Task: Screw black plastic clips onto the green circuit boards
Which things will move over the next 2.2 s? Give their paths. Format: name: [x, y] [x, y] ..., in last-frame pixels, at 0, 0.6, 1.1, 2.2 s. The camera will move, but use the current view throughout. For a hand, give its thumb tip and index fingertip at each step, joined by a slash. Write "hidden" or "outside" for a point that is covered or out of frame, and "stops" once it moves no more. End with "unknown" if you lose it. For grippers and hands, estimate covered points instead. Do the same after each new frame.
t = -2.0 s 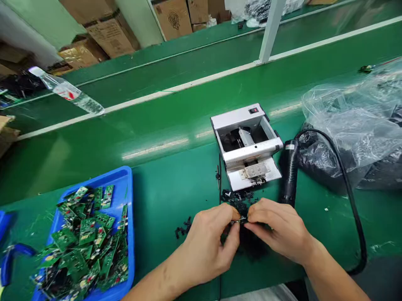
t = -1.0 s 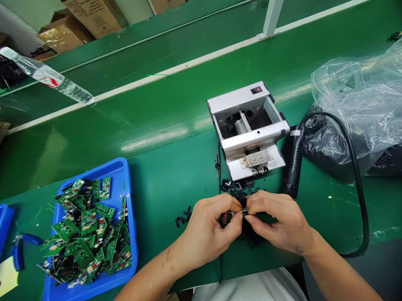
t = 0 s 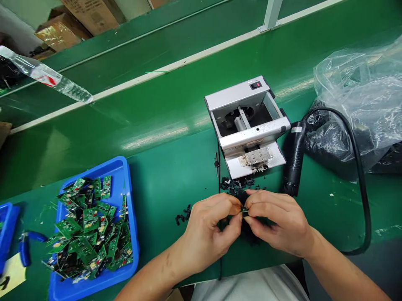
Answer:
green circuit board: [242, 212] [244, 211] [221, 171] [227, 171]
black plastic clip: [245, 209] [248, 211] [231, 168] hidden
left hand: [239, 214]/[238, 224] [239, 221]/[247, 223] [219, 177]/[229, 176] [218, 178]/[233, 176]
right hand: [248, 216]/[250, 223] [250, 215]/[252, 222] [293, 148]/[309, 142] unknown

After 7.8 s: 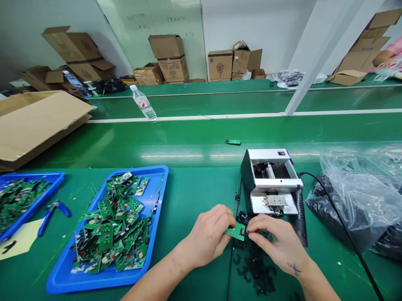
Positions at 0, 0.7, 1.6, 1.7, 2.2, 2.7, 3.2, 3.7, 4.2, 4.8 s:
green circuit board: [236, 232] [238, 242] [203, 198] [198, 189] [207, 191] [224, 204] [246, 209] [245, 211] [245, 210] [250, 208]
black plastic clip: hidden hidden [204, 235] [204, 235] [209, 234] [252, 233] [266, 216] [257, 213] [257, 212] [259, 206]
left hand: [221, 230]/[234, 231] [232, 236]/[233, 246] [204, 203]/[207, 204] [197, 191]/[199, 186] [208, 195]/[208, 190] [225, 205]/[222, 208] [251, 209]/[245, 211] [245, 210]/[244, 215] [247, 210]/[244, 214] [250, 210]/[253, 217]
right hand: [250, 233]/[248, 234] [249, 243]/[250, 250] [239, 236]/[244, 242] [226, 235]/[224, 231] [219, 231]/[213, 236] [256, 228]/[253, 229] [270, 214]/[265, 213] [260, 215]/[258, 214] [260, 214]/[259, 217] [265, 213]/[261, 213]

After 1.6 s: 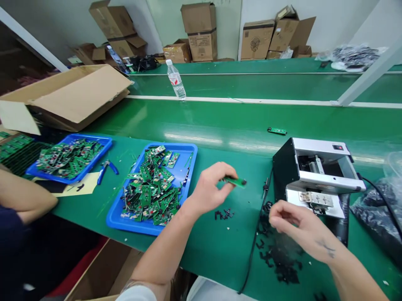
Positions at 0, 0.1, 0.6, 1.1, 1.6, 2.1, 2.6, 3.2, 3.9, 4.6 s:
green circuit board: [234, 181] [228, 171] [235, 175] [253, 190] [278, 199] [275, 202] [275, 200] [282, 200] stops
black electric screwdriver: [342, 219] [342, 219] [342, 219] [342, 219] [342, 219] [342, 219] [342, 219] [342, 219] [333, 207] outside
black plastic clip: [229, 214] [229, 214] [231, 214] [290, 224] [312, 211] [296, 206] [294, 205] [299, 200] [293, 199] [294, 199]
left hand: [235, 185]/[238, 186] [227, 173]/[229, 169] [236, 179]/[236, 174] [254, 191]/[250, 194] [285, 201]/[276, 201] [277, 201]/[274, 205] [279, 201]/[274, 204] [283, 202]/[285, 209] [268, 201]/[274, 204] [269, 199]/[275, 205]
right hand: [266, 223]/[269, 230] [248, 219]/[246, 215] [239, 214]/[233, 217] [288, 220]/[283, 220] [307, 211]/[302, 208] [292, 208]/[290, 207] [292, 208]/[290, 210] [298, 208]/[293, 207] [324, 204]/[333, 201] unknown

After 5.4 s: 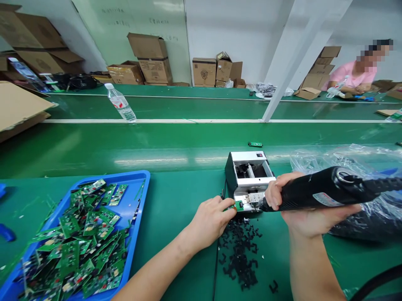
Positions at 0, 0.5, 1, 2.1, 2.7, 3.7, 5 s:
green circuit board: [236, 207] [238, 206] [238, 207] [238, 206] [238, 207] [238, 207] [221, 201]
black electric screwdriver: [311, 191] [314, 185] [285, 171] [313, 191] [314, 190] [297, 186] [282, 210]
left hand: [230, 214]/[232, 216] [232, 214]/[232, 217] [234, 214]/[234, 216] [232, 214]/[232, 218] [232, 214]/[233, 217] [233, 214]/[234, 217] [223, 203]/[222, 205]
right hand: [375, 211]/[277, 186] outside/[285, 177] [350, 180]/[256, 173] [379, 217]/[276, 192] outside/[274, 186] [362, 202]/[263, 184] [255, 239]/[253, 240]

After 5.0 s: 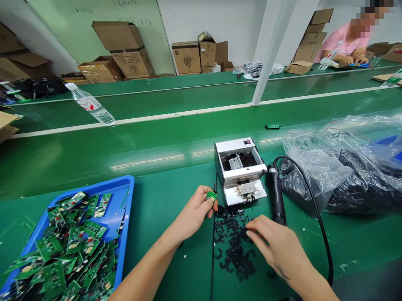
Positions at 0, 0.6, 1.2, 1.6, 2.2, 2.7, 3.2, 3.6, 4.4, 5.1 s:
green circuit board: [212, 196] [217, 203] [219, 206] [220, 208] [223, 207] [223, 208] [228, 200] stops
black electric screwdriver: [276, 196] [276, 196] [276, 196] [276, 196] [276, 196] [276, 196] [276, 196] [275, 189] [345, 187] [299, 182]
black plastic clip: hidden hidden hidden [243, 238] [233, 208] [233, 207] [233, 201] hidden hidden hidden
left hand: [214, 199]/[213, 201] [221, 206]/[223, 202] [220, 207]/[223, 207] [221, 208]/[224, 209] [224, 210]/[224, 209] [226, 208]/[227, 211] [223, 207]/[228, 210] [220, 206]/[227, 210] [218, 208]/[226, 211] [218, 208]/[225, 213]
right hand: [251, 230]/[249, 230] [248, 233]/[243, 236] [247, 237]/[243, 235] [245, 236]/[245, 243] [237, 210]/[237, 213] [238, 207]/[238, 210] [238, 205]/[234, 205] [273, 185]/[279, 182] outside/[317, 163] [347, 206]/[263, 177]

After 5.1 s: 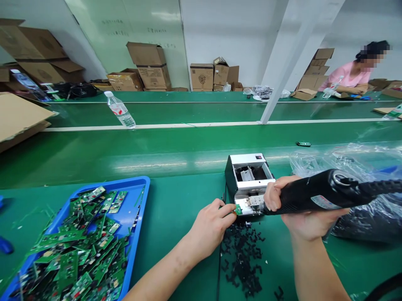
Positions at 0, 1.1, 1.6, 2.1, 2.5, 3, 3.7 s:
black electric screwdriver: [311, 194] [285, 178] [310, 192] [306, 192] [314, 193] [299, 189] [288, 195]
right hand: [352, 217]/[277, 188] [327, 192]/[255, 180] [365, 211]/[270, 184] [352, 210]/[273, 187] [388, 220]/[270, 190] [353, 206]/[262, 186] [331, 218]/[249, 198]

